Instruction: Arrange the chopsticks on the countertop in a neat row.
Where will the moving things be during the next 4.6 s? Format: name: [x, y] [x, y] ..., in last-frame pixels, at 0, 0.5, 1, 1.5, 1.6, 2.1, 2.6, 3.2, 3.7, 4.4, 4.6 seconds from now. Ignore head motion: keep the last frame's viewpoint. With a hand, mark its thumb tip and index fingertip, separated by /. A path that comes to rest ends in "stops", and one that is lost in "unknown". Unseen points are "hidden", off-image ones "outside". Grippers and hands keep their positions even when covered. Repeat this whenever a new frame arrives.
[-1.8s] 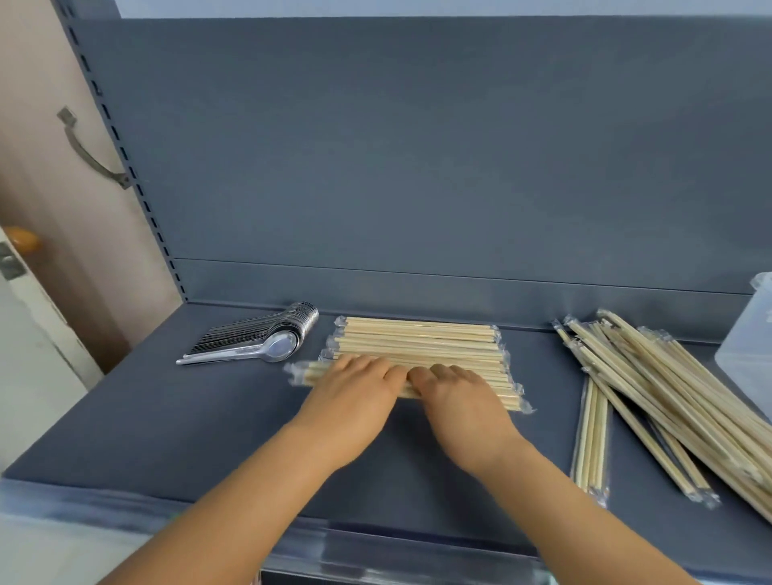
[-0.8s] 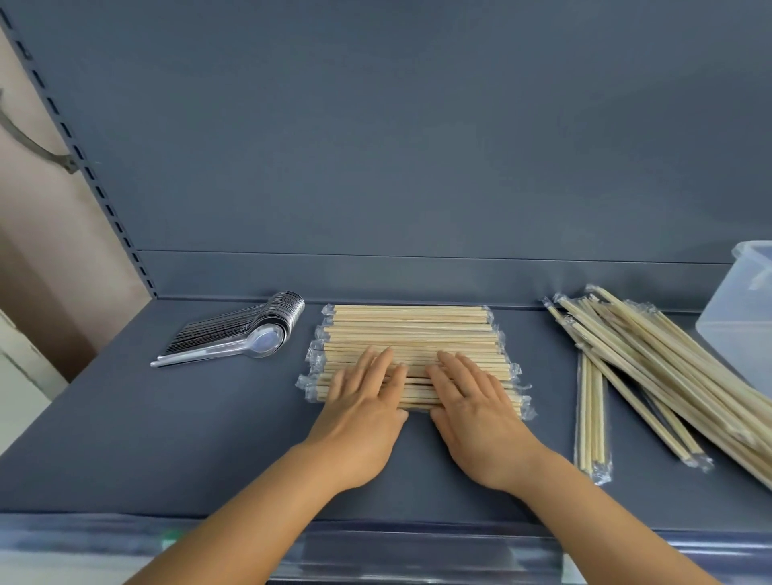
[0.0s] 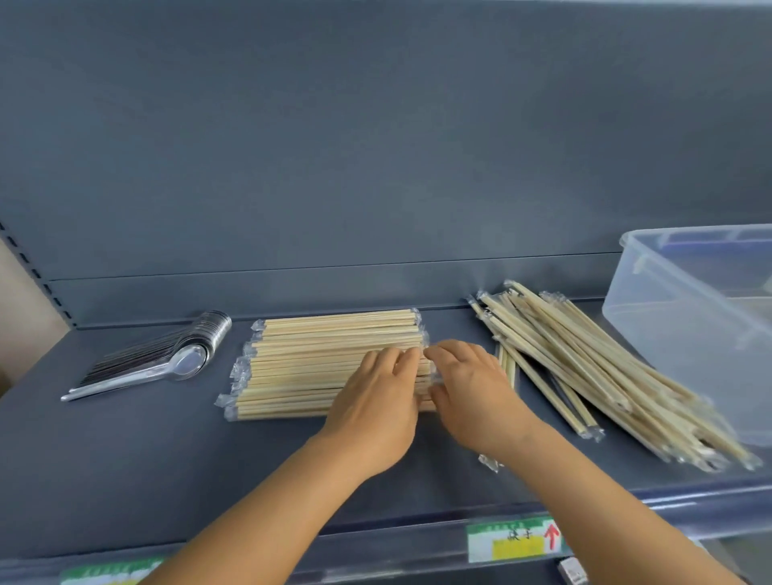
bundle of wrapped chopsticks: [507, 376] [548, 349] [539, 339] [532, 336] [527, 334] [508, 289] [491, 327] [452, 335] [347, 352] [338, 310] [340, 317]
left hand: [415, 381]/[421, 332] [537, 389]/[508, 354] [507, 386]/[485, 357] [496, 357]/[477, 342] [498, 343]/[487, 335] [546, 264]/[528, 275] [539, 314]/[530, 297] [485, 301]/[430, 260] [292, 363]/[338, 326] [296, 322]/[332, 292] [303, 328]/[333, 299]
right hand: [428, 379]/[419, 337] [549, 371]/[552, 336] [567, 343]/[557, 321] [566, 333]/[560, 324] [554, 330]/[555, 324] [486, 311]/[477, 300] [450, 370]/[448, 333] [429, 361]/[436, 375] [348, 357]/[357, 342] [357, 304]/[341, 295] [357, 311]/[342, 300]

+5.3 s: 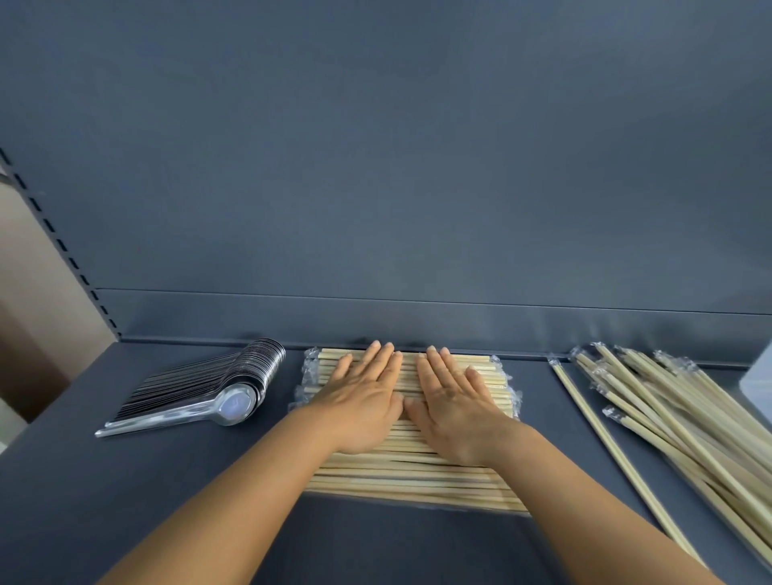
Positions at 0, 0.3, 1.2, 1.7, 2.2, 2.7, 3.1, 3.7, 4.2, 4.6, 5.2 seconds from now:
bundle of wrapped chopsticks: hidden hidden [692, 442] [671, 436] [691, 389] [716, 384] [764, 427] [724, 421] [667, 392] [482, 410] [421, 384]
left hand: [397, 387]/[398, 345] [407, 382]/[404, 340] [670, 467]/[624, 410] [619, 457]/[594, 423] [672, 395]/[680, 397] [706, 421]/[699, 387] outside outside [762, 369]/[644, 265] [451, 410]/[472, 379] [378, 385]/[414, 356]
right hand: [406, 396]/[418, 351] [415, 384]/[423, 343] [687, 468]/[683, 423] [677, 435]/[669, 408] [693, 376]/[686, 384] [682, 389]/[659, 376] [666, 433]/[670, 436] [642, 455]/[642, 439] [620, 422]/[632, 447] [489, 421]/[490, 413] [435, 388]/[417, 356]

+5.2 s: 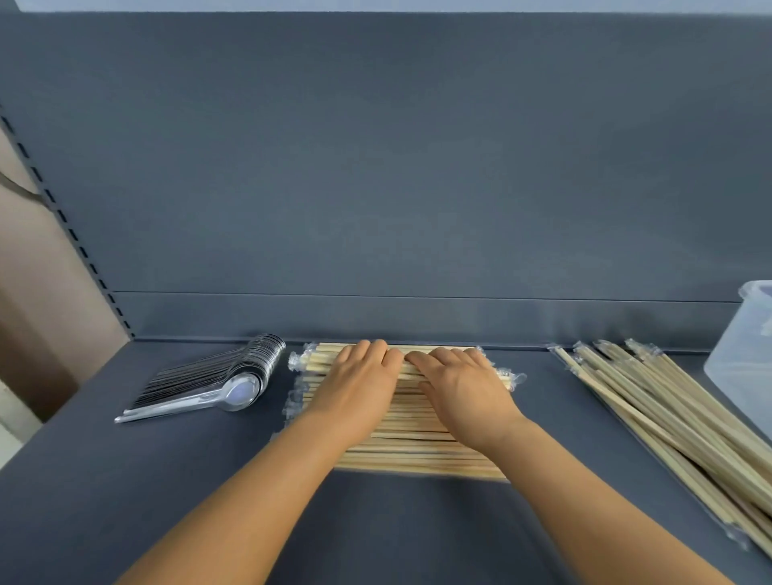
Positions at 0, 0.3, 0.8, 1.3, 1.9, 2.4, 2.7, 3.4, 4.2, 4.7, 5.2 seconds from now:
bundle of wrapped chopsticks: [408, 369] [400, 368] [401, 381] [406, 398] [406, 398] hidden hidden hidden hidden hidden hidden
bundle of wrapped chopsticks: hidden hidden hidden hidden hidden hidden hidden [681, 449] [643, 458] [664, 370] [691, 379]
left hand: [369, 371]/[402, 345] [363, 376]/[395, 346] [392, 384]/[393, 346] [392, 404]/[399, 358] [402, 416]/[408, 370] [349, 398]/[315, 364] [352, 397]/[322, 363] [633, 445]/[608, 401] [614, 435]/[595, 384] [689, 344]/[653, 330] [754, 371]/[744, 345]
right hand: [421, 373]/[405, 346] [417, 368]/[397, 349] [407, 385]/[404, 352] [400, 413]/[411, 365] [407, 410]/[418, 369] [457, 413]/[485, 388] [459, 413]/[486, 383] [642, 451]/[643, 406] [610, 425]/[608, 414] [630, 362]/[639, 362] [625, 405]/[633, 393]

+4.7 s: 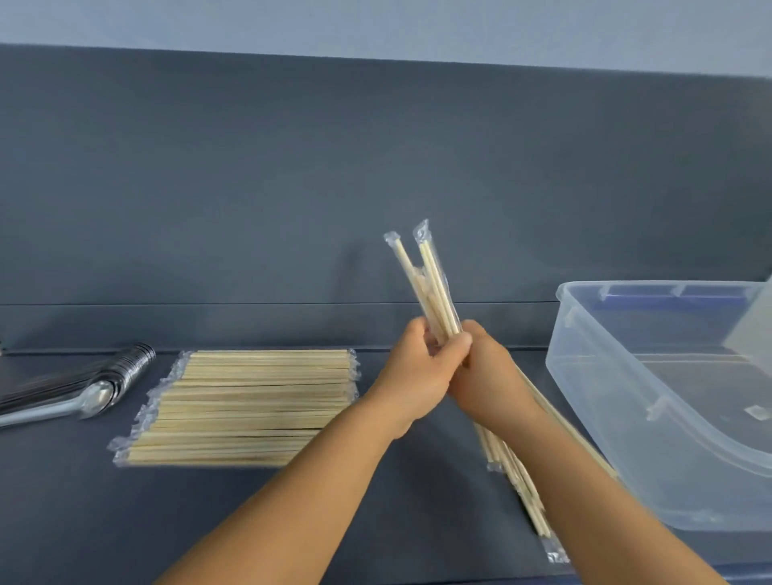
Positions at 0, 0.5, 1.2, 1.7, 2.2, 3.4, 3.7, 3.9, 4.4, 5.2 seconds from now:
bundle of wrapped chopsticks: [458, 356] [449, 359] [385, 360] [256, 408] [245, 397] [259, 414] hidden hidden hidden hidden
bundle of wrapped chopsticks: hidden hidden hidden hidden hidden hidden [509, 447] [509, 447] [498, 456] [468, 347]
left hand: [468, 332]/[455, 323] [491, 349]/[486, 328] [404, 342]/[340, 275] [204, 420]/[262, 376] [204, 412]/[251, 367] [252, 423]/[258, 376] [303, 405]/[322, 363] [377, 408]/[386, 375] [447, 431]/[447, 394] [479, 323]/[480, 305]
right hand: [438, 351]/[446, 351] [408, 385]/[411, 375] [385, 389]/[397, 400] [257, 413]/[261, 386] [275, 394]/[252, 367] [260, 421]/[269, 377] [327, 408]/[321, 367] [389, 411]/[390, 372] [470, 421]/[482, 398] [443, 347]/[442, 333]

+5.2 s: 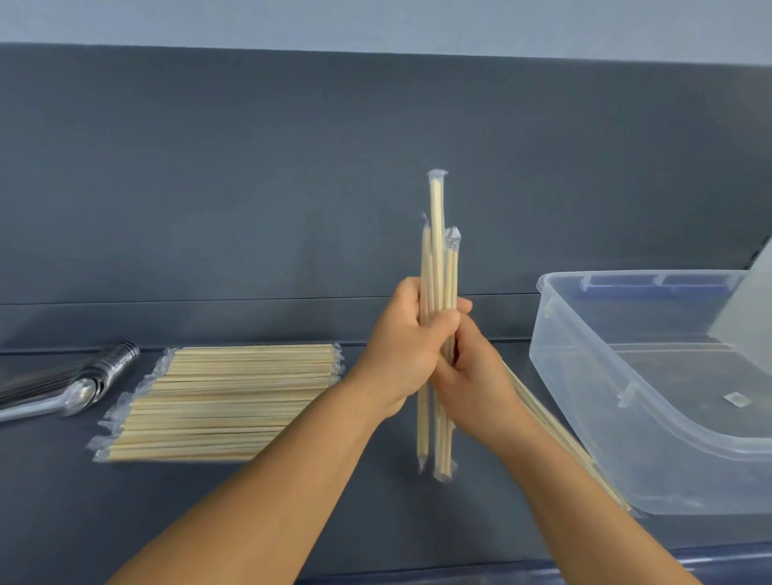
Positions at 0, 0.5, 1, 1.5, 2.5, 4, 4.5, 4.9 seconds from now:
bundle of wrapped chopsticks: [439, 338] [430, 347] [334, 347] [236, 405] [225, 425] hidden hidden hidden
bundle of wrapped chopsticks: hidden hidden [517, 430] [517, 430] [517, 430] [469, 429] [454, 341] [433, 360]
left hand: [451, 314]/[453, 296] [455, 326]/[457, 317] [335, 327]/[290, 277] [178, 412]/[225, 374] [209, 429]/[212, 379] [441, 397]/[433, 360] [481, 304]/[470, 296] [462, 333]/[463, 322]
right hand: [416, 338]/[412, 324] [394, 369]/[399, 375] [355, 374]/[341, 389] [251, 420]/[236, 406] [233, 425]/[242, 383] [449, 410]/[455, 407] [422, 345]/[420, 330] [396, 376]/[396, 380]

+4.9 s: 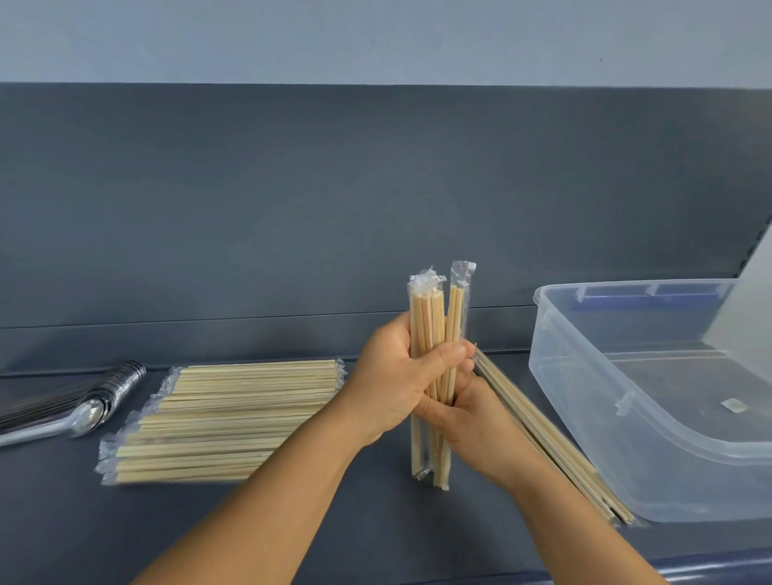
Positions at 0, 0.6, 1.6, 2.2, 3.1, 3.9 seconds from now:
bundle of wrapped chopsticks: [435, 374] [421, 378] [275, 381] [255, 363] [256, 370] [250, 375]
left hand: [462, 347]/[463, 336] [473, 324]/[447, 354] [258, 387]/[275, 355] [217, 361]/[242, 349] [247, 376]/[248, 352] [238, 407]/[252, 369]
right hand: [400, 390]/[400, 394] [388, 421]/[394, 431] [274, 393]/[282, 386] [273, 357]/[263, 342] [249, 381]/[270, 354] [227, 415]/[265, 375]

